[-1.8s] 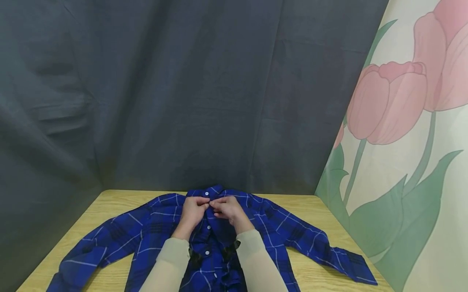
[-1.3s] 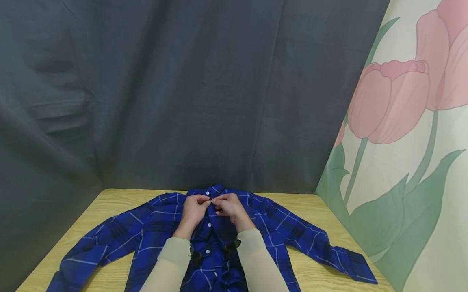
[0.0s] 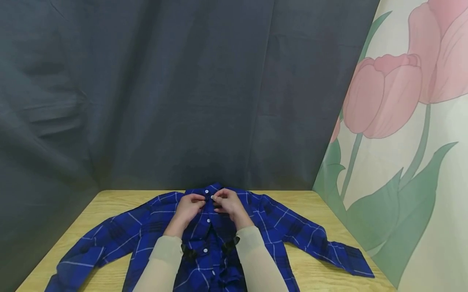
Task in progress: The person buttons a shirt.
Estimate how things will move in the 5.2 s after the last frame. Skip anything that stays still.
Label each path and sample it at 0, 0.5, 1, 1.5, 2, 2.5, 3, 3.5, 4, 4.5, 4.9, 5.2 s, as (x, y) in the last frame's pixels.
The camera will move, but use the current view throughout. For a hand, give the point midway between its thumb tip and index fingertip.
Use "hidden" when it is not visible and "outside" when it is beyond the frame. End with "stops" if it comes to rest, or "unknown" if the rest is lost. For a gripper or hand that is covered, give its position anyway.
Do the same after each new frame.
left hand: (210, 201) (206, 206) (211, 220) (209, 226) (209, 226) (207, 225) (212, 219) (212, 219) (212, 217) stops
right hand: (218, 198) (223, 191) (221, 218) (218, 232) (218, 230) (219, 226) (218, 220) (217, 217) stops

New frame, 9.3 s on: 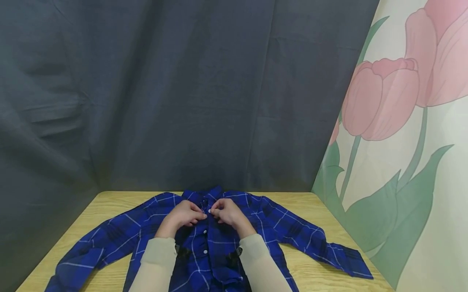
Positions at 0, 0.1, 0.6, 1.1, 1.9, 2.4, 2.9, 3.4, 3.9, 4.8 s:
left hand: (210, 217) (207, 222) (205, 235) (202, 233) (202, 229) (205, 229) (203, 231) (205, 228) (207, 229) (203, 224)
right hand: (217, 212) (218, 212) (214, 237) (215, 240) (225, 230) (225, 226) (229, 230) (217, 229) (215, 227) (225, 222)

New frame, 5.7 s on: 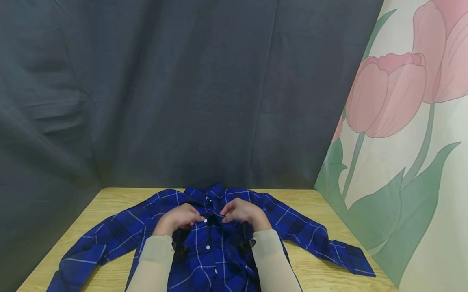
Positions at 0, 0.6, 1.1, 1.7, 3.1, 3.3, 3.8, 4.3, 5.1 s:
left hand: (206, 222) (207, 222) (201, 227) (205, 231) (209, 218) (210, 216) (209, 212) stops
right hand: (228, 220) (232, 220) (238, 216) (218, 229) (215, 219) (214, 218) (213, 216) (213, 216) (214, 212)

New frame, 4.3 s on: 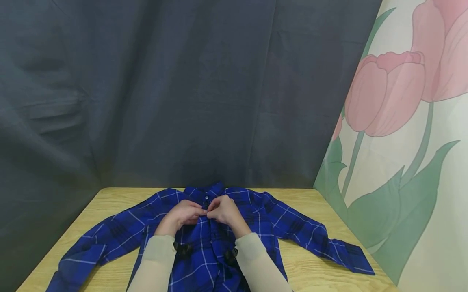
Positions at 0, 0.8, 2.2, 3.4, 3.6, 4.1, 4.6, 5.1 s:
left hand: (210, 212) (212, 210) (208, 210) (191, 222) (199, 218) (209, 230) (208, 233) (210, 230)
right hand: (213, 215) (214, 211) (215, 210) (222, 237) (224, 227) (221, 233) (221, 232) (216, 227)

